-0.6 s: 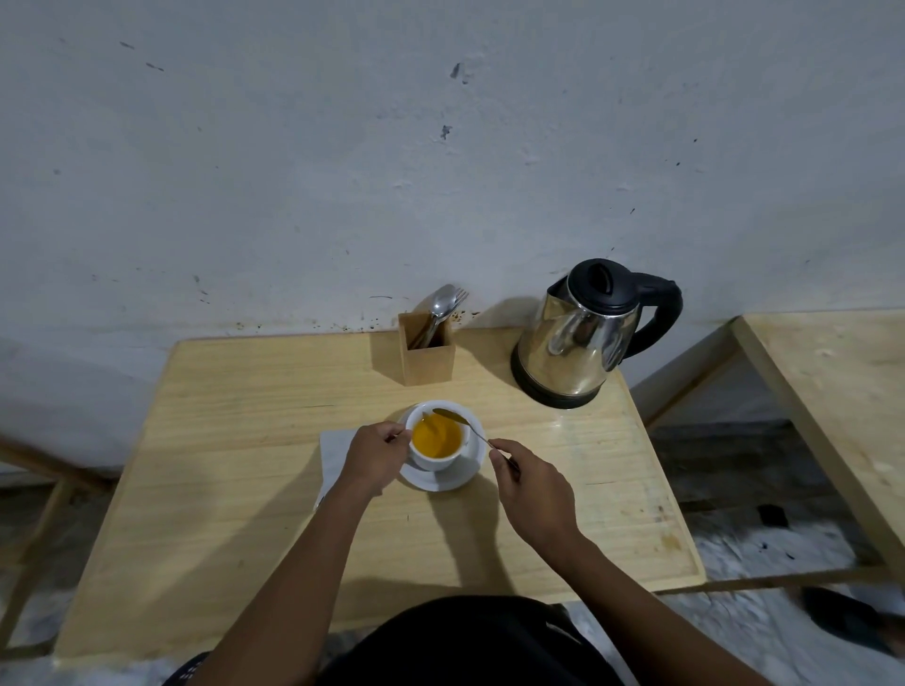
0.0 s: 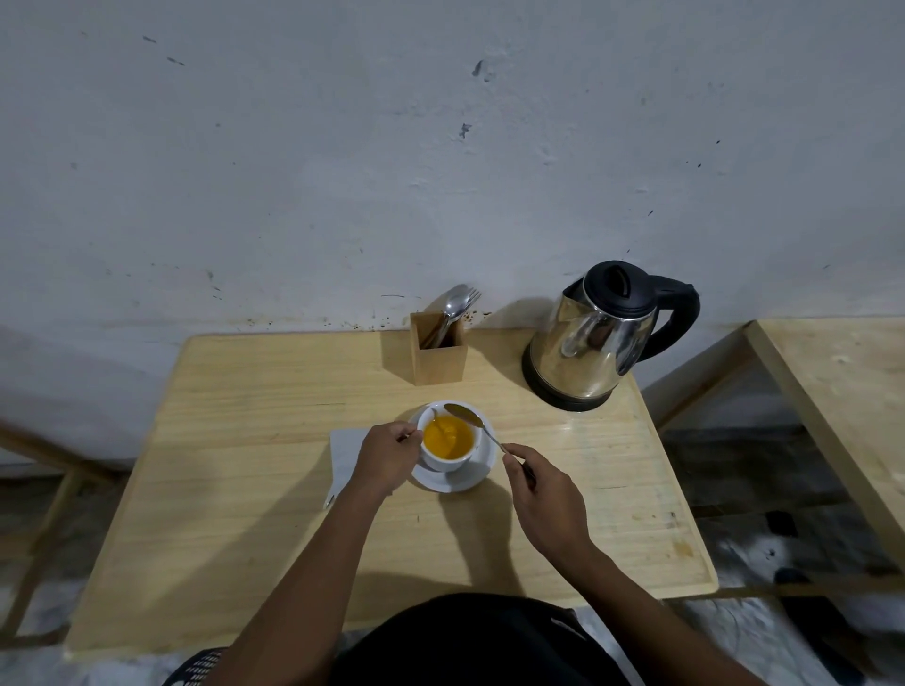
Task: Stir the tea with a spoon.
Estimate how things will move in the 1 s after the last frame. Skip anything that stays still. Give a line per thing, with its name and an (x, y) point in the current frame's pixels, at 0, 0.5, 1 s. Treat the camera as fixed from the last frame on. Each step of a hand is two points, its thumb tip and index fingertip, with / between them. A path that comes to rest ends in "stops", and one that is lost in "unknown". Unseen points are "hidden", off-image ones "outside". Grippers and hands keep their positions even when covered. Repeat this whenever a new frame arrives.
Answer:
metal spoon: (489, 434) (488, 436) (543, 435)
right hand: (510, 457)/(502, 445) (509, 457)/(500, 449) (556, 462)/(545, 471)

